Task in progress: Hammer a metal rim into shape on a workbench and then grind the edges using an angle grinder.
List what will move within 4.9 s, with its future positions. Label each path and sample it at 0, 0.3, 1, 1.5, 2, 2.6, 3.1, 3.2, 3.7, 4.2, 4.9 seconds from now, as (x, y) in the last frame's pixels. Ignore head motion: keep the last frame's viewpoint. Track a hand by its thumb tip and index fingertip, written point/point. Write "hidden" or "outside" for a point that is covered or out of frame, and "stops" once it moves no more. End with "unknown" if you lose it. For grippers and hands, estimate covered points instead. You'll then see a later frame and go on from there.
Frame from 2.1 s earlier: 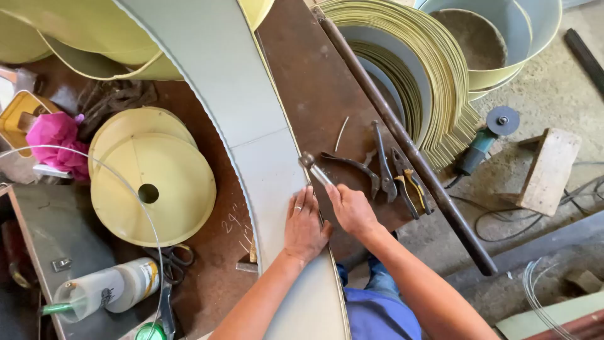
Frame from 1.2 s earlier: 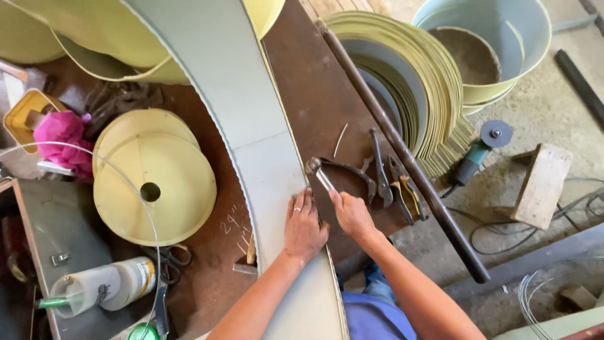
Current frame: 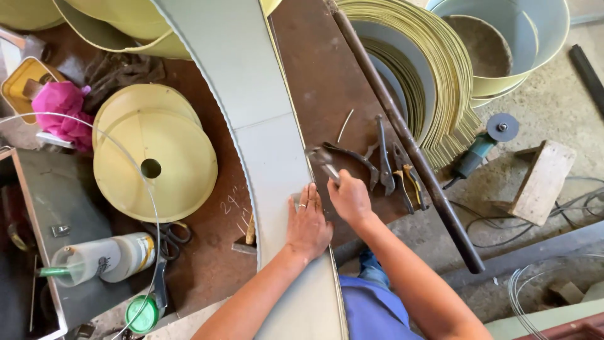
left hand: (331, 224)/(315, 191) (330, 222)/(315, 191) (328, 219)/(314, 185) (327, 218)/(312, 186) (328, 225)/(314, 193) (325, 222)/(313, 192) (325, 221)/(312, 188) (324, 218)/(311, 188) (329, 237)/(310, 196) (326, 227)/(313, 194) (328, 231)/(312, 194)
right hand: (330, 178)/(340, 184) (328, 179)/(338, 184) (331, 173)/(339, 182) (331, 179)/(340, 185) (332, 187)/(339, 192) (331, 184)/(340, 188) (334, 179)/(341, 191) (331, 187)/(340, 191) (328, 186)/(337, 188) (329, 189)/(335, 195) (327, 185)/(336, 189)

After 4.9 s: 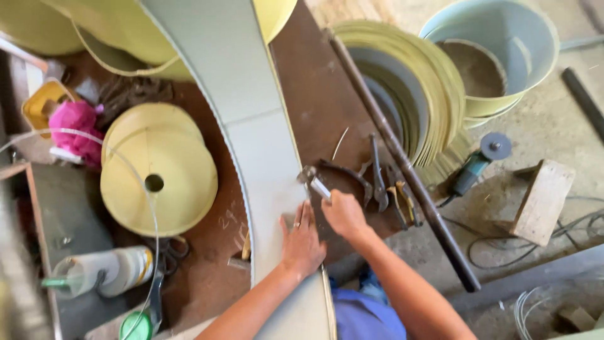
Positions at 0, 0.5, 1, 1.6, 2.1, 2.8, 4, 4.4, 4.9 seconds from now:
steel ball-peen hammer: (322, 190) (368, 183) (346, 186) (335, 187) (359, 187) (325, 193) (325, 192) (351, 182) (322, 194)
right hand: (324, 199)/(333, 203) (354, 182)/(358, 200) (338, 185)/(341, 200) (327, 186)/(331, 194) (341, 197)/(348, 208) (326, 192)/(330, 200) (323, 190)/(329, 197) (335, 193)/(339, 202) (327, 195)/(333, 200)

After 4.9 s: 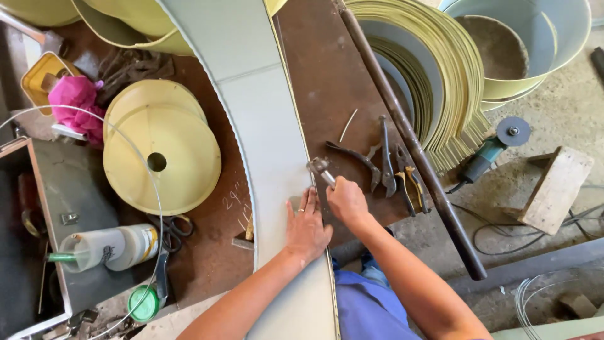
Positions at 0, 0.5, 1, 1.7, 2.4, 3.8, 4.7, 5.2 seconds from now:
left hand: (328, 226)/(314, 194) (328, 242)/(313, 199) (327, 231)/(312, 195) (329, 246)/(315, 203) (327, 230)/(313, 197) (327, 227)/(314, 193) (325, 231)/(315, 200) (326, 232)/(313, 201)
right hand: (334, 179)/(340, 185) (327, 184)/(335, 187) (324, 186)/(334, 191) (329, 182)/(336, 186) (328, 178)/(335, 183) (326, 188)/(334, 191) (332, 181)/(333, 199) (326, 174)/(334, 184)

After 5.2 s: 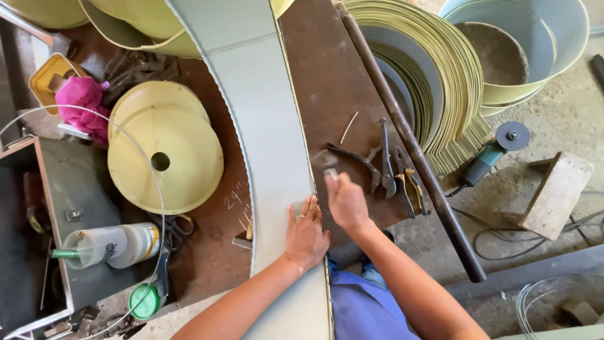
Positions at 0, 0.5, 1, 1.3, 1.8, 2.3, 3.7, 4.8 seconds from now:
steel ball-peen hammer: (331, 175) (351, 170) (326, 179) (326, 175) (357, 173) (323, 176) (340, 175) (321, 179)
right hand: (329, 177)/(337, 187) (346, 172)/(345, 190) (326, 183)/(334, 192) (325, 179)/(334, 189) (362, 168)/(351, 189) (324, 179)/(332, 191) (338, 178)/(339, 193) (322, 181)/(330, 194)

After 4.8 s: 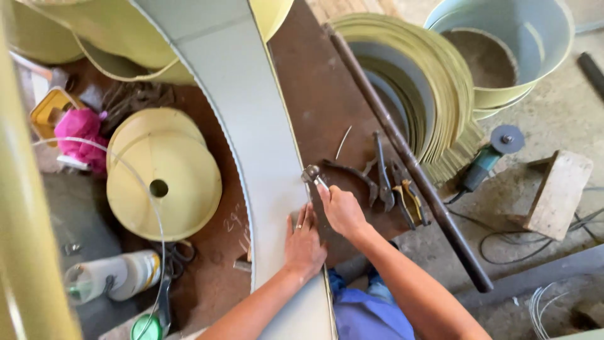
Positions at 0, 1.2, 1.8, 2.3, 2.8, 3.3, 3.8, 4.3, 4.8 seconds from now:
steel ball-peen hammer: (321, 185) (321, 197) (324, 190) (331, 173) (342, 178) (320, 189) (329, 190) (325, 182) (322, 190)
left hand: (323, 239)/(313, 205) (329, 238)/(315, 203) (326, 247)/(317, 213) (327, 247)/(313, 214) (325, 245)/(311, 211) (322, 241)/(314, 207) (327, 263)/(316, 219) (322, 243)/(311, 211) (325, 247)/(313, 213)
right hand: (322, 187)/(331, 200) (319, 199)/(331, 210) (325, 192)/(331, 206) (328, 176)/(332, 188) (343, 180)/(340, 204) (320, 192)/(330, 204) (328, 189)/(333, 204) (324, 186)/(330, 200) (321, 194)/(332, 204)

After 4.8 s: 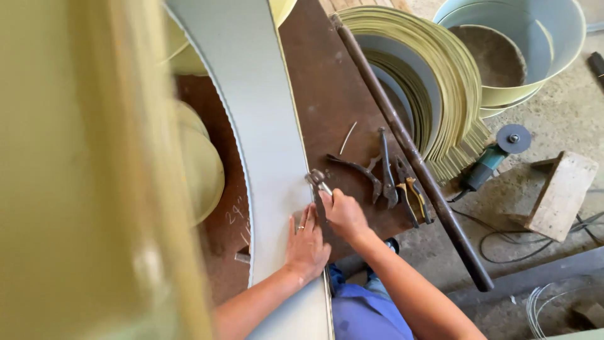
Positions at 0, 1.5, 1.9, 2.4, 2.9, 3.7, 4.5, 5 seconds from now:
steel ball-peen hammer: (325, 189) (367, 189) (336, 182) (332, 181) (348, 191) (331, 188) (347, 190) (359, 207)
right hand: (323, 192)/(335, 203) (372, 182)/(361, 204) (334, 185)/(336, 198) (331, 185)/(339, 198) (349, 190)/(345, 212) (328, 191)/(334, 200) (344, 190)/(347, 207) outside/(328, 320)

